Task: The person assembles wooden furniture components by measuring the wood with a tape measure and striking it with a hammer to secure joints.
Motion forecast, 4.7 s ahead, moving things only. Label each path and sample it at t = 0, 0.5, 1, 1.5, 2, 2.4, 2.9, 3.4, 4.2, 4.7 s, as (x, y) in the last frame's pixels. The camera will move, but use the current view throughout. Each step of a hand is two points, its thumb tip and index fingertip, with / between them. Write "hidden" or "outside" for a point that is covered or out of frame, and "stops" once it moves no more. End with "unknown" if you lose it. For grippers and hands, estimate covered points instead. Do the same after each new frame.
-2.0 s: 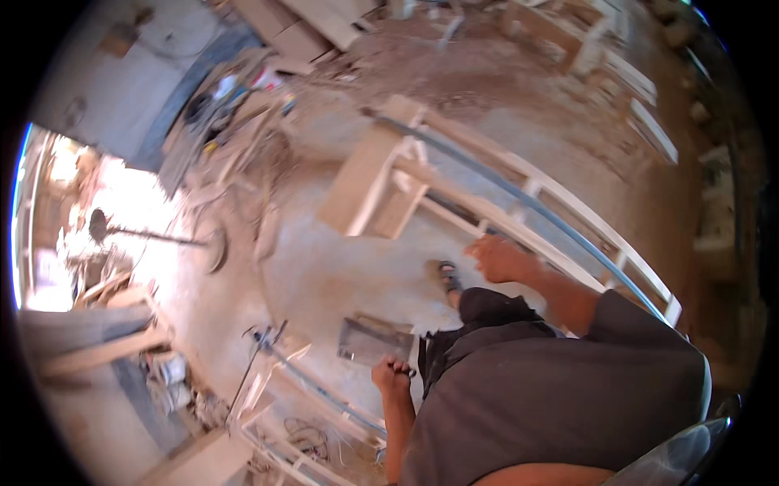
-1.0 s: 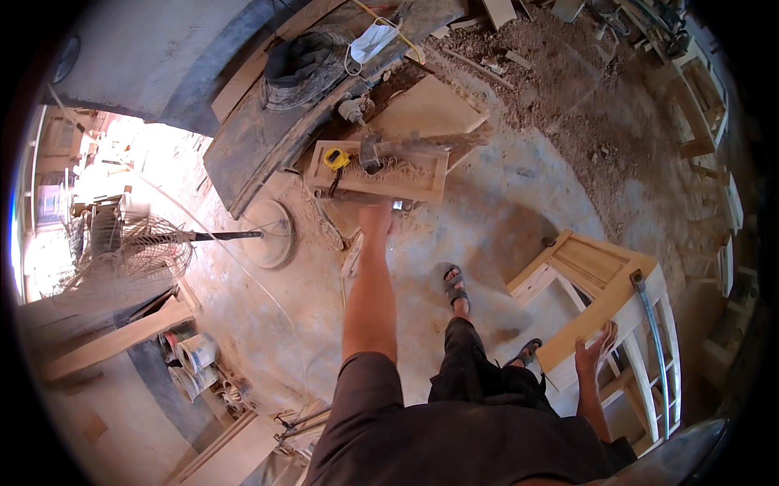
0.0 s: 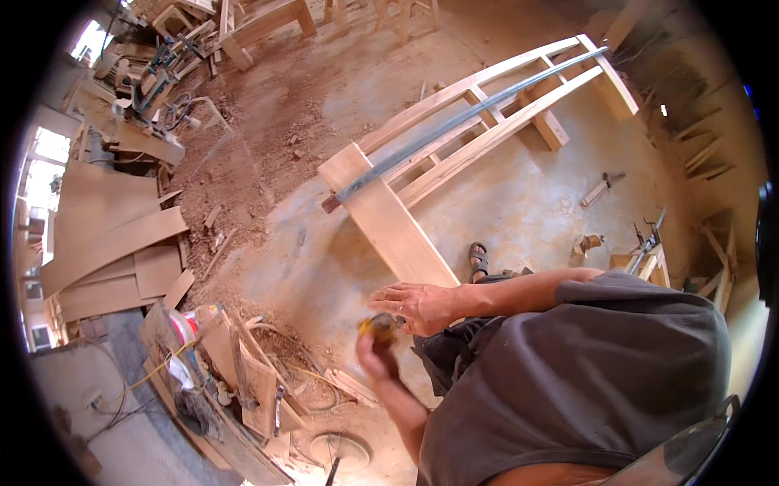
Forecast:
yellow tape measure: (379, 328) (576, 203) (598, 129) (532, 73) (566, 107) (628, 94) (655, 110) (656, 98) stops
left hand: (360, 333)/(367, 319) (515, 229)/(512, 224) (372, 184)/(349, 183) (307, 190)/(293, 194) (313, 204)/(298, 205) (440, 262)/(427, 266) (555, 199)/(545, 198) (593, 210)/(579, 206) (603, 204)/(589, 202) (619, 189)/(604, 188)
right hand: (405, 321)/(377, 299) (531, 243)/(516, 223) (578, 176)/(570, 177) (539, 132)/(537, 137) (563, 124)/(562, 128) (616, 116)/(615, 119) (647, 125)/(646, 127) (637, 116)/(636, 118) stops

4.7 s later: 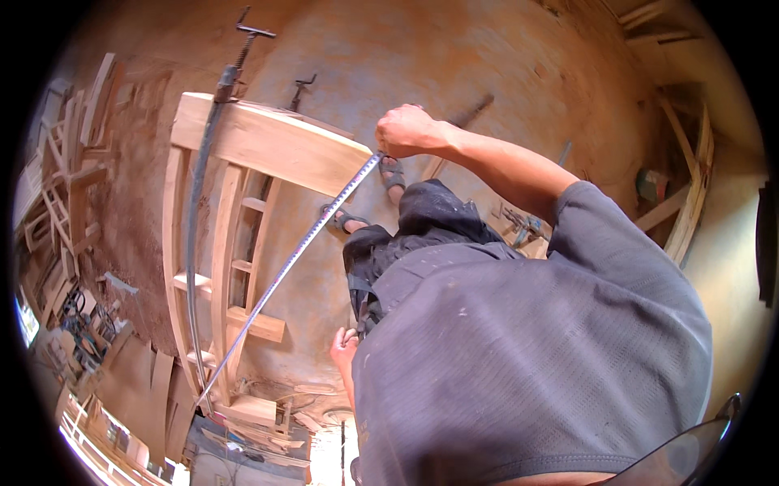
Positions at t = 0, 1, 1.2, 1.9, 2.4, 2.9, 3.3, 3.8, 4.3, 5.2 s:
yellow tape measure: (388, 145) (303, 334) (305, 344) (272, 364) (265, 370) (292, 369) (282, 401) (289, 431) (282, 419) (285, 420)
left hand: (352, 337)/(340, 329) (278, 315)/(285, 311) (286, 320)/(296, 319) (289, 336)/(297, 348) (288, 345)/(296, 355) (288, 356)/(291, 359) (277, 396)/(284, 396) (284, 426)/(286, 424) (279, 417)/(282, 416) (279, 416)/(284, 416)
right hand: (394, 145)/(396, 143) (284, 268)/(287, 259) (256, 215)/(256, 211) (207, 72)/(209, 70) (202, 82)/(201, 79) (222, 61)/(223, 50) (285, 211)/(289, 209) (293, 280)/(295, 277) (294, 339)/(293, 333) (267, 376)/(267, 365)

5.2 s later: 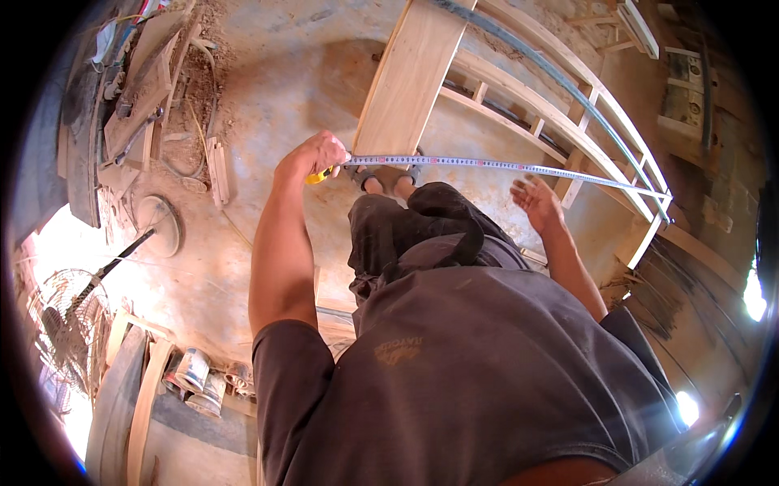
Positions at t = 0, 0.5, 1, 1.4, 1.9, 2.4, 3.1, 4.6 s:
yellow tape measure: (321, 173) (341, 192) (446, 199) (460, 190) (388, 230) (397, 200) (430, 190) (479, 239)
left hand: (342, 159)/(337, 171) (377, 175)/(365, 190) (466, 163)/(462, 182) (458, 164)/(443, 166) outside (484, 2)/(494, 11) (485, 3)/(485, 19) (489, 45)/(517, 39)
right hand: (530, 185)/(523, 177) (591, 177)/(588, 171) (510, 149)/(494, 143) (462, 175)/(452, 183) (394, 216)/(384, 223) (403, 182)/(395, 188) (406, 177)/(395, 186) (486, 223)/(479, 226)

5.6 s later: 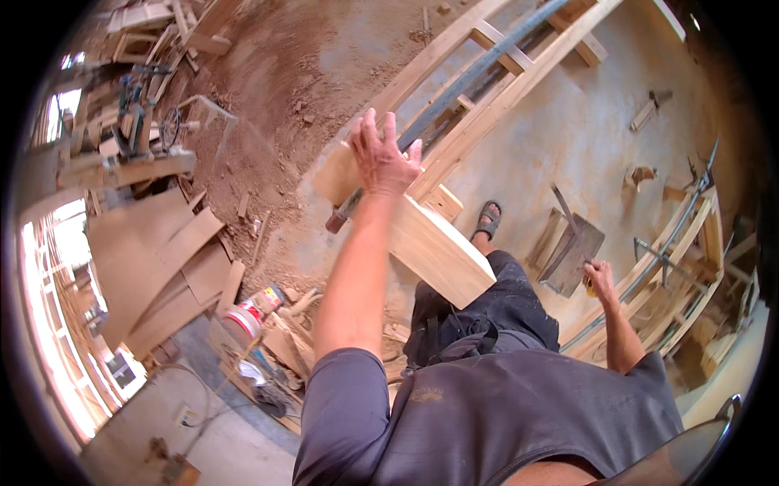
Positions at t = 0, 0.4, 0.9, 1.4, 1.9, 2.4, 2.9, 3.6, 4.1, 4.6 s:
yellow tape measure: (590, 283) (447, 297) (333, 384) (325, 390) hidden hidden hidden hidden hidden hidden
wooden-handled hammer: hidden (301, 361) (301, 361) (312, 358) (378, 324) (455, 286) (427, 263) (448, 255) (440, 308) (572, 416)
left hand: (414, 143)/(392, 115) (438, 278)/(455, 273) (337, 378)/(334, 376) (325, 389)/(318, 396) (283, 319)/(276, 307) (347, 157)/(344, 131) (346, 168)/(339, 139) (376, 92)/(385, 107) (372, 91)/(383, 103) (381, 92)/(394, 124)
right hand: (585, 266)/(586, 275) (443, 279)/(438, 261) (329, 361)/(318, 355) (316, 348)/(313, 344) (401, 344)/(399, 328) (451, 267)/(449, 273) (422, 240)/(420, 245) (445, 232)/(439, 235) (482, 287)/(478, 288) (579, 388)/(577, 389)

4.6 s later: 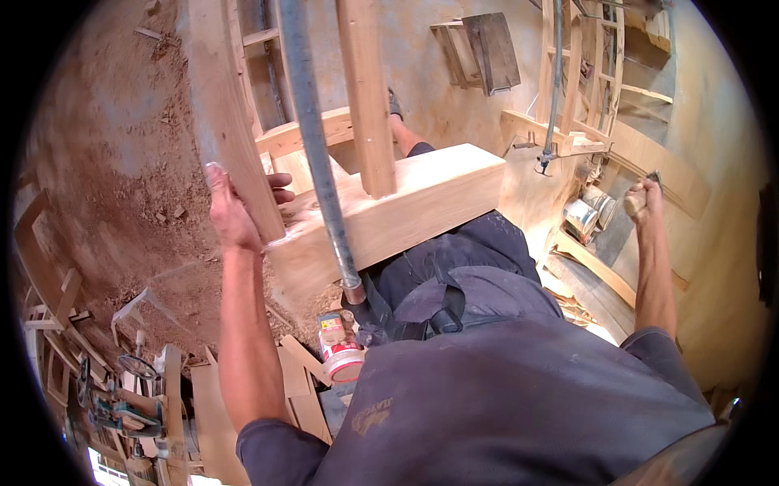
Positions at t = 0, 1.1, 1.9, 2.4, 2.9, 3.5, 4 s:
wooden-handled hammer: (640, 197) (461, 233) (536, 221) (509, 204) (481, 207) (478, 197) (521, 159)
left hand: (212, 164)/(263, 162) (212, 165)/(260, 169) (215, 160)/(263, 161) (216, 165)/(263, 163) (212, 164)/(257, 159) (207, 179)/(244, 166) (206, 173)/(181, 179)
right hand: (629, 174)/(628, 177) (483, 216)/(479, 215) (547, 194)/(541, 197) (510, 214)/(514, 209) (472, 218)/(469, 211) (470, 185)/(475, 189) (514, 138)/(519, 143)

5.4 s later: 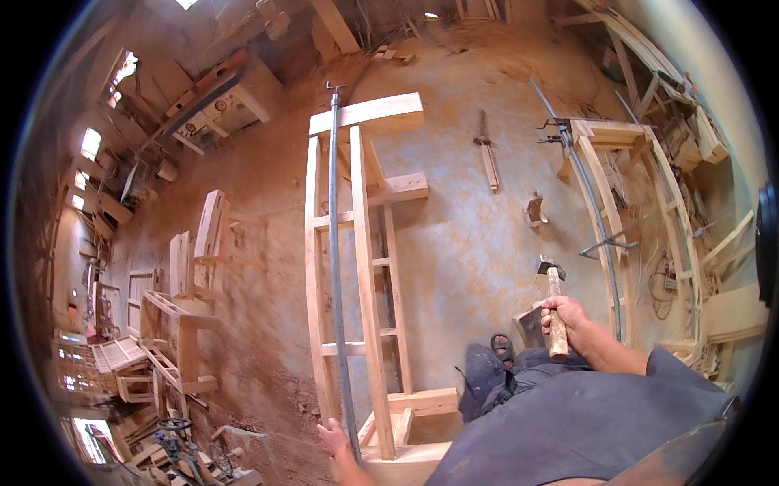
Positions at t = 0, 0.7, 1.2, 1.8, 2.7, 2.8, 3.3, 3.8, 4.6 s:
wooden-handled hammer: (556, 306) (411, 173) (419, 136) (379, 168) (452, 222) (456, 225) (510, 317) (474, 455) outside
left hand: (333, 419)/(317, 423) (325, 174)/(312, 179) (325, 177)/(321, 181) (325, 173)/(322, 175) (349, 386)/(338, 396) (376, 426)/(364, 439) (406, 456)/(391, 466) (411, 462)/(387, 468) (339, 430)/(337, 420)
right hand: (543, 304)/(545, 307) (405, 173)/(410, 174) (414, 136)/(418, 138) (372, 168)/(375, 170) (440, 225)/(444, 222) (444, 229)/(447, 226) (494, 312)/(498, 314) (460, 453)/(463, 456) (404, 482)/(406, 483)

